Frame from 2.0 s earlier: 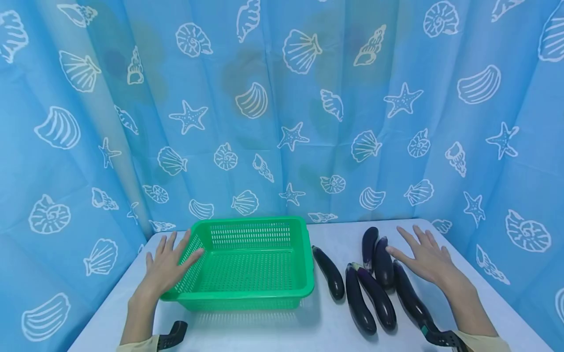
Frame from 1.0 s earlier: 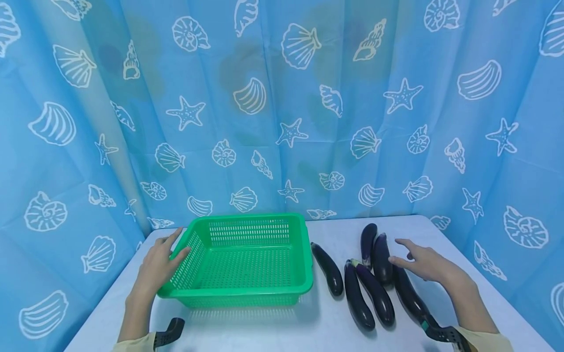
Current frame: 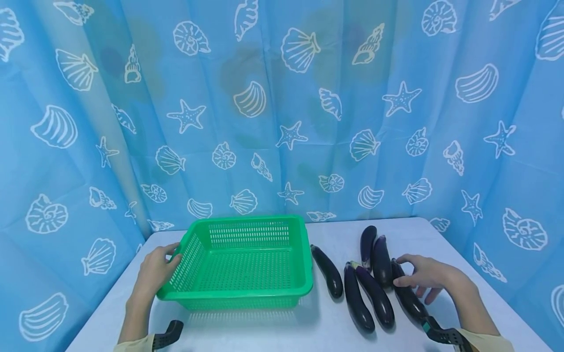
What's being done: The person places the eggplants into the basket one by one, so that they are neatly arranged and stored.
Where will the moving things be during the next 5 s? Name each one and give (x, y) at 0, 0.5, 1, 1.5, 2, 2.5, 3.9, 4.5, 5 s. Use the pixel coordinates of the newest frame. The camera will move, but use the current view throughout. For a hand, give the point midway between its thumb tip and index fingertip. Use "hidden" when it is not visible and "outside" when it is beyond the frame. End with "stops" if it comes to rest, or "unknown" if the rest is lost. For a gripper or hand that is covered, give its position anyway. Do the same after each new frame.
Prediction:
long dark purple eggplant: (408, 294) (408, 294) (408, 296) (409, 296) (410, 294) (410, 286) (402, 271) (397, 269) (387, 267)
right hand: (394, 268) (396, 272) (396, 272) (397, 271) (398, 270) (399, 262) (395, 250) (391, 247) (383, 246)

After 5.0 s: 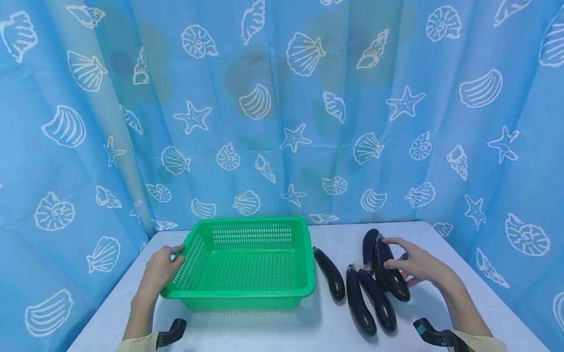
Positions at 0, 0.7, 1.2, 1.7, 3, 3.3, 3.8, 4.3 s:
long dark purple eggplant: (389, 270) (374, 264) (361, 259) (352, 255) (328, 247) (321, 246) (312, 247) (304, 247)
right hand: (385, 249) (369, 244) (357, 240) (348, 236) (326, 227) (320, 226) (312, 227) (304, 226)

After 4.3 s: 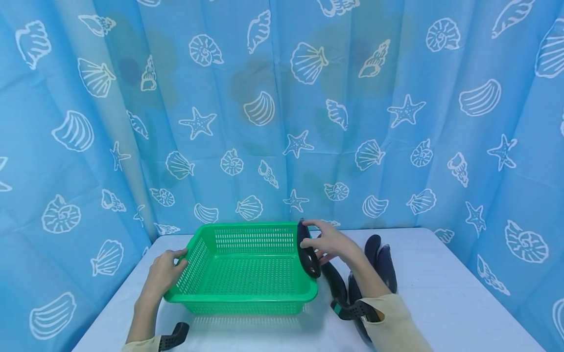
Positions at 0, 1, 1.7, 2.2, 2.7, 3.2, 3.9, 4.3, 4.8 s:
long dark purple eggplant: (307, 251) (290, 252) (280, 257) (272, 264) (264, 269) (259, 271) (246, 273) stops
right hand: (306, 231) (290, 231) (281, 236) (273, 244) (266, 248) (262, 252) (250, 257) (249, 259) (248, 261)

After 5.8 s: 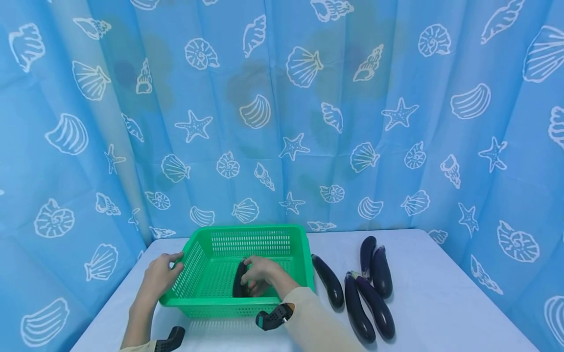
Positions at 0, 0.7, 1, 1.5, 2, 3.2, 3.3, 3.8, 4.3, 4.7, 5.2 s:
right hand: (249, 269) (250, 267) (250, 267) (253, 266) (255, 258) (281, 244) (285, 243) (302, 242) (316, 243) (325, 248) (335, 253)

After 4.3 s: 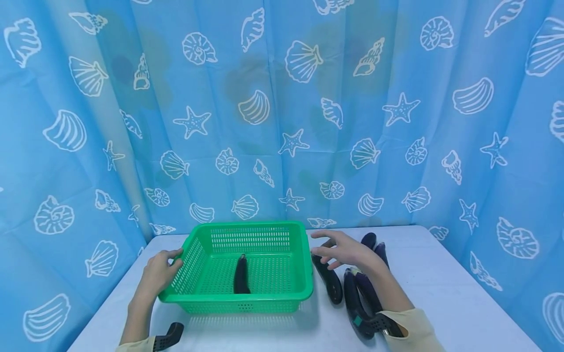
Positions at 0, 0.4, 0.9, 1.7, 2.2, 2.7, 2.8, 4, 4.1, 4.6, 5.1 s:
right hand: (316, 240) (324, 245) (334, 250) (346, 252) (358, 248) (368, 246) (370, 245) (380, 250) stops

